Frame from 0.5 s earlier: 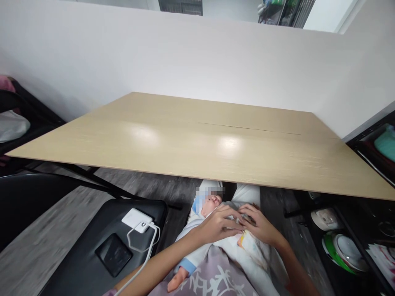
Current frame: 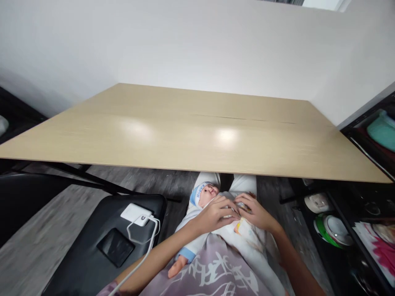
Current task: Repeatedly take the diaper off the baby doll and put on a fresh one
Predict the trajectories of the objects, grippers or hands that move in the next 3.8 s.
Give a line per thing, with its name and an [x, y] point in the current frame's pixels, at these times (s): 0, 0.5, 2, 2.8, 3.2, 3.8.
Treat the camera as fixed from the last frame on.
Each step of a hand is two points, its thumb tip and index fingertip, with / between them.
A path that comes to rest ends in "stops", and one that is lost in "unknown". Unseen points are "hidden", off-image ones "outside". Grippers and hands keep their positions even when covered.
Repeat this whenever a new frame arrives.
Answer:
white diaper with orange print: [247, 226] [243, 224] [238, 227] stops
left hand: [237, 221]/[240, 220] [219, 251]/[220, 251] [242, 207]/[237, 200] stops
right hand: [237, 209]/[232, 207] [243, 207]/[236, 204] [246, 216]/[243, 210] [245, 215]/[244, 215] [249, 213]/[249, 210] [243, 215]/[243, 210]

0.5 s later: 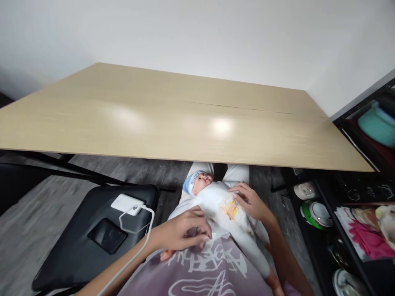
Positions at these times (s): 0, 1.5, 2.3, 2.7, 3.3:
left hand: [209, 237]/[211, 238] [234, 196]/[229, 190] stops
right hand: [234, 196]/[228, 193] [237, 204]/[235, 199] [236, 204]/[235, 203] [240, 201]/[240, 199] [235, 203]/[235, 199]

